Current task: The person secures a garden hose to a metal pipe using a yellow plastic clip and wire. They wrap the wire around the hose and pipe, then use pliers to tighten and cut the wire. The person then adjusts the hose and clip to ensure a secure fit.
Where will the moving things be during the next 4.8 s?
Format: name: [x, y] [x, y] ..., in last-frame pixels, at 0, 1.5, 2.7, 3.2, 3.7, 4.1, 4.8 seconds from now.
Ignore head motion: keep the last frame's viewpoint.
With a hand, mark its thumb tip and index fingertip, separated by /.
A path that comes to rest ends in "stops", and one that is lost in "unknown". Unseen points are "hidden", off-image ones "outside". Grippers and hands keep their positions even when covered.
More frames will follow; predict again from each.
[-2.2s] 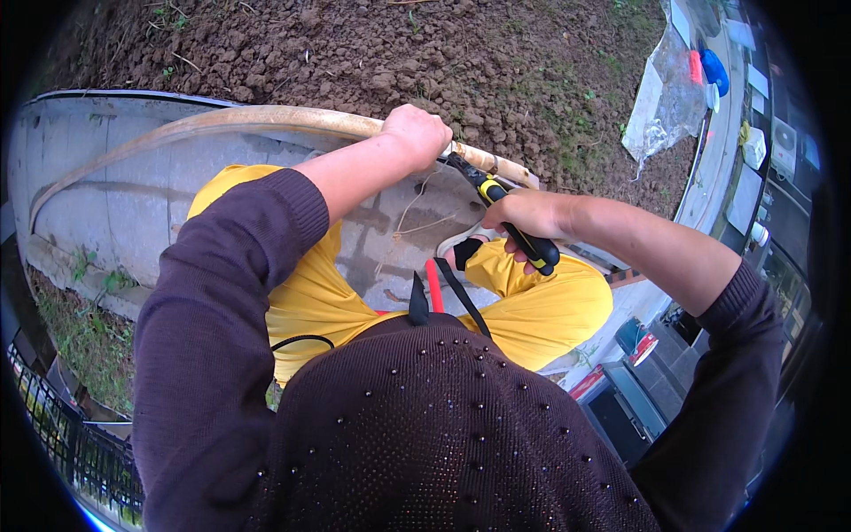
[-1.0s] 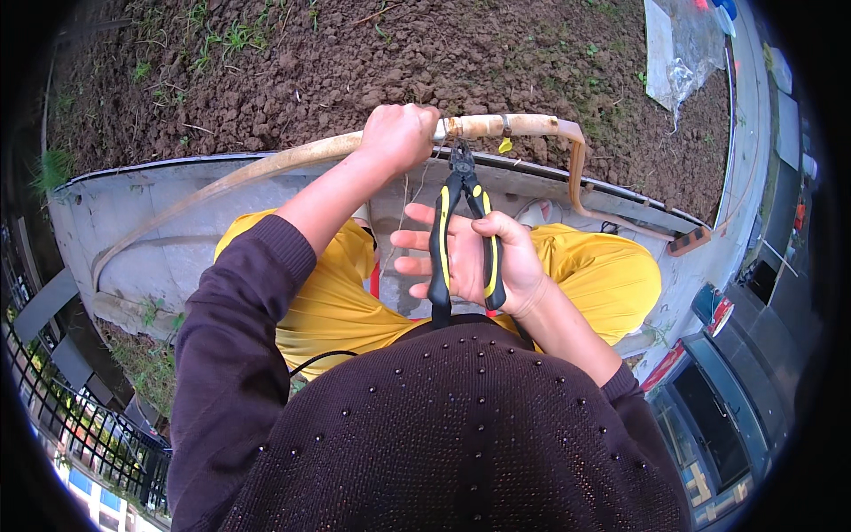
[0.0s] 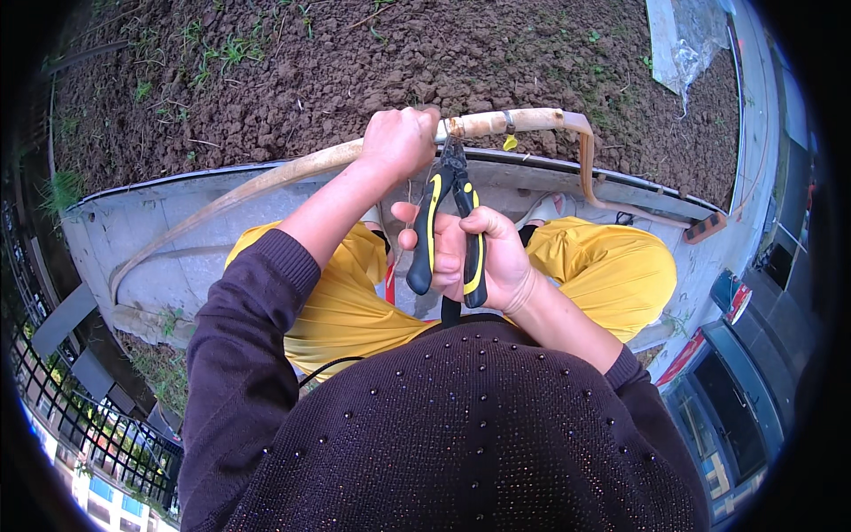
black and yellow pliers: [449, 190] [446, 181] [499, 186] [519, 169] [512, 204] [496, 200] [487, 203]
beige garden hose with yellow clip: [455, 128] [457, 128] [470, 126] [472, 119] [472, 115] [469, 120] [471, 123]
thin rusty wire: [428, 170] hidden hidden hidden [515, 121] stops
left hand: [423, 137]/[423, 132] [430, 136]/[425, 133] [440, 136]/[439, 133] [438, 133]/[440, 131] [439, 134]/[437, 123] [436, 131]/[437, 125] [437, 133]/[437, 131]
right hand: [475, 217]/[393, 211] [468, 185]/[410, 179] [492, 212]/[502, 234] [513, 205]/[538, 213] [507, 236]/[508, 242] [491, 226]/[492, 234] [487, 229]/[485, 240]

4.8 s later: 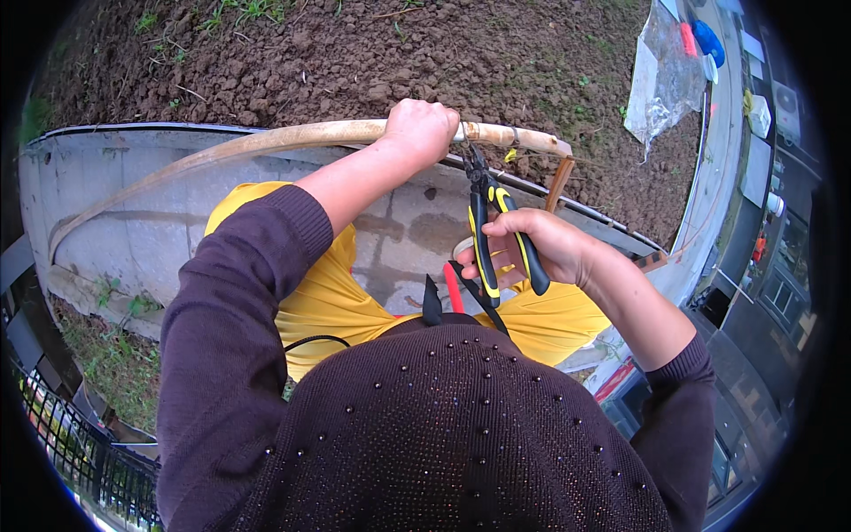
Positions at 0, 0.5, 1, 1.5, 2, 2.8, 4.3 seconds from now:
black and yellow pliers: [488, 201] [489, 192] [487, 188] [505, 188] [508, 173] [473, 217] [456, 198]
thin rusty wire: [516, 137] [516, 137] [516, 137] [516, 137] [516, 137] [516, 137] [420, 132]
right hand: [486, 223]/[478, 235] [494, 212]/[486, 227] [483, 200]/[473, 220] [494, 217]/[508, 230] [529, 204]/[542, 177] [482, 240]/[443, 233] [452, 219]/[415, 204]

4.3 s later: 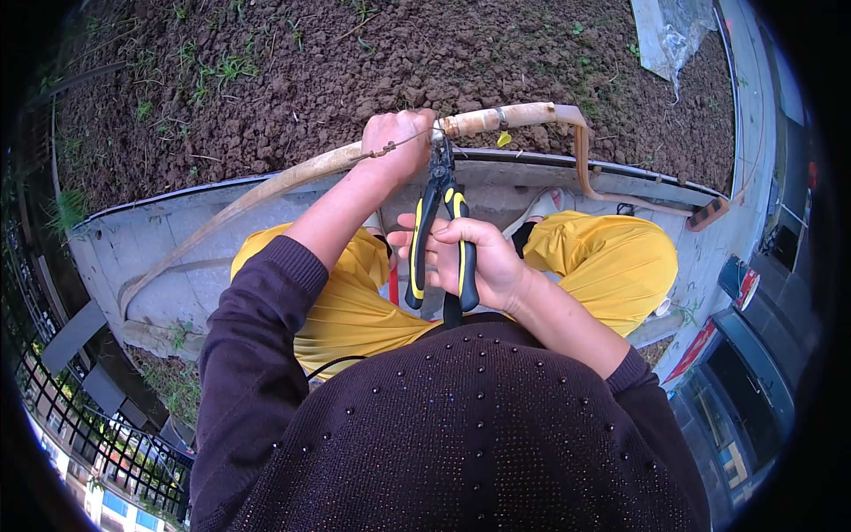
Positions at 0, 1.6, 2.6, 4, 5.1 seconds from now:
black and yellow pliers: [441, 202] [456, 193] [492, 194] [492, 200] [506, 182]
thin rusty wire: [403, 141] [411, 174] [419, 196] [409, 199] [407, 177]
left hand: [422, 132]/[422, 129] [424, 135]/[424, 134] [454, 148]/[434, 165] [460, 135]/[438, 142] [451, 128]/[429, 143]
right hand: [438, 227]/[405, 218] [468, 212]/[441, 219] [499, 220]/[504, 236] [487, 228]/[506, 222] [521, 206]/[531, 170]

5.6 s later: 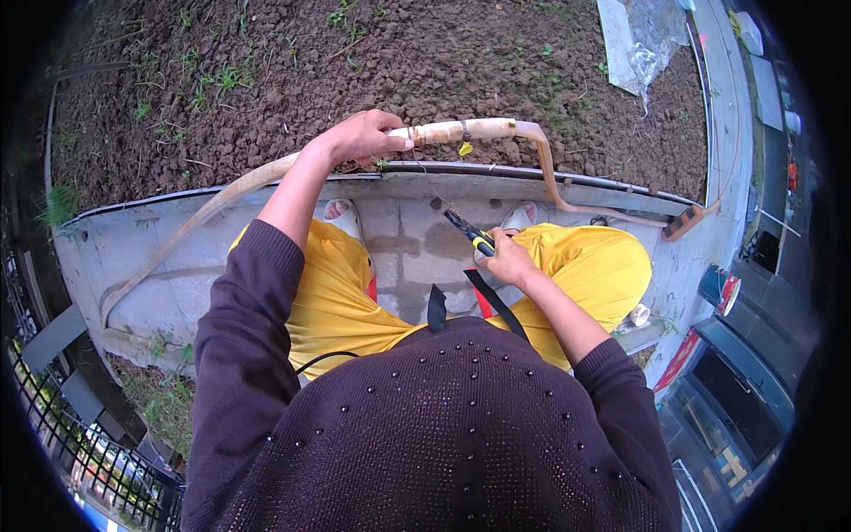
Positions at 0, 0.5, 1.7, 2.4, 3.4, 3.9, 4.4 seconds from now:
black and yellow pliers: [479, 241] [481, 162] [445, 217] stops
beige garden hose with yellow clip: [416, 136] [400, 126] [411, 131] [409, 120] [414, 125] [407, 124] [407, 126]
left hand: [410, 148]/[403, 143] [387, 150]/[380, 125] [411, 153]/[399, 127] [410, 140]/[400, 122] [408, 144]/[401, 129] [406, 144]/[399, 128] [407, 147]/[400, 120]
right hand: [482, 260]/[491, 240] [481, 185]/[493, 155] [450, 188]/[436, 182] [480, 151]/[457, 147] [441, 264]/[450, 249] [490, 218]/[487, 209] [455, 196]/[448, 184]

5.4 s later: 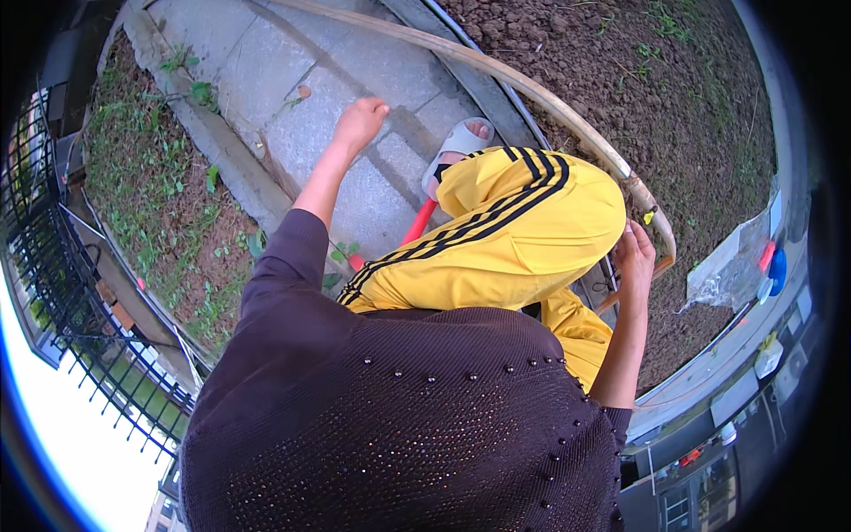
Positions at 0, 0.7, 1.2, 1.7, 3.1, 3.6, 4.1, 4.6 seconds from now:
thin rusty wire: hidden hidden [617, 212] [620, 220] [627, 238] [636, 225] [627, 219] [618, 212]
left hand: [387, 108]/[384, 110] [407, 165]/[412, 162] [658, 175]/[660, 147] [631, 195]/[603, 178] [623, 204]/[606, 178] [629, 206]/[607, 175] [639, 204]/[613, 179] [644, 204]/[614, 181]
right hand: [628, 224]/[617, 218] [623, 227]/[614, 221] [616, 236]/[612, 224] [612, 248]/[607, 234] [635, 269]/[633, 268] [655, 244]/[659, 250] [646, 233]/[638, 240] [640, 221]/[627, 223]

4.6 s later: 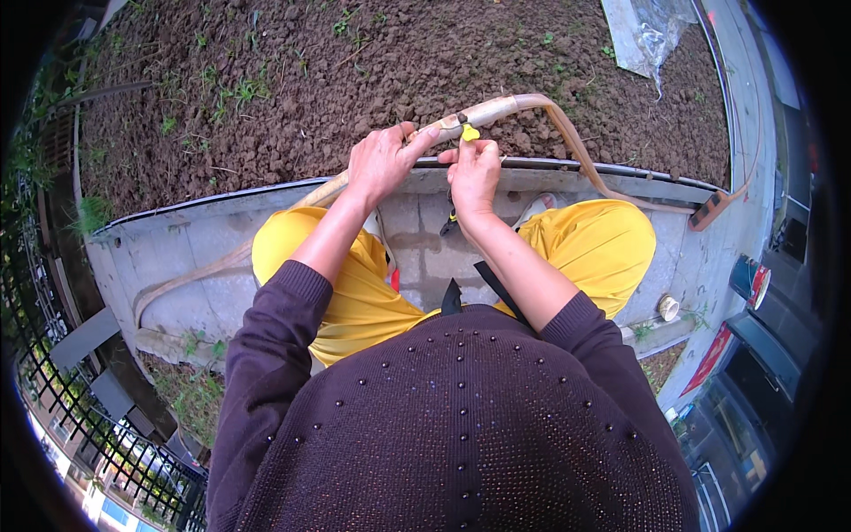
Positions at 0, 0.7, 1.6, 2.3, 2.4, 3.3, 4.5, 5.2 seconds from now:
beige garden hose with yellow clip: [425, 136] [426, 139] [429, 136] [435, 145] [435, 142] [431, 131] [440, 124] [442, 129]
thin rusty wire: [445, 154] [468, 168] [447, 162] [445, 183] [441, 181] [447, 160] [434, 134] [421, 121]
left hand: [435, 132]/[415, 144] [448, 148]/[421, 138] [453, 133]/[425, 144] [439, 164]/[438, 148] [439, 163]/[439, 145] [445, 144]/[431, 124] [445, 128]/[448, 135] [451, 133]/[457, 127]
right hand: [467, 133]/[466, 146] [477, 150]/[469, 151] [458, 141]/[446, 151] [459, 141]/[445, 142] [458, 137]/[442, 137] [454, 180]/[467, 160] [447, 149]/[447, 134] [433, 133]/[436, 121]

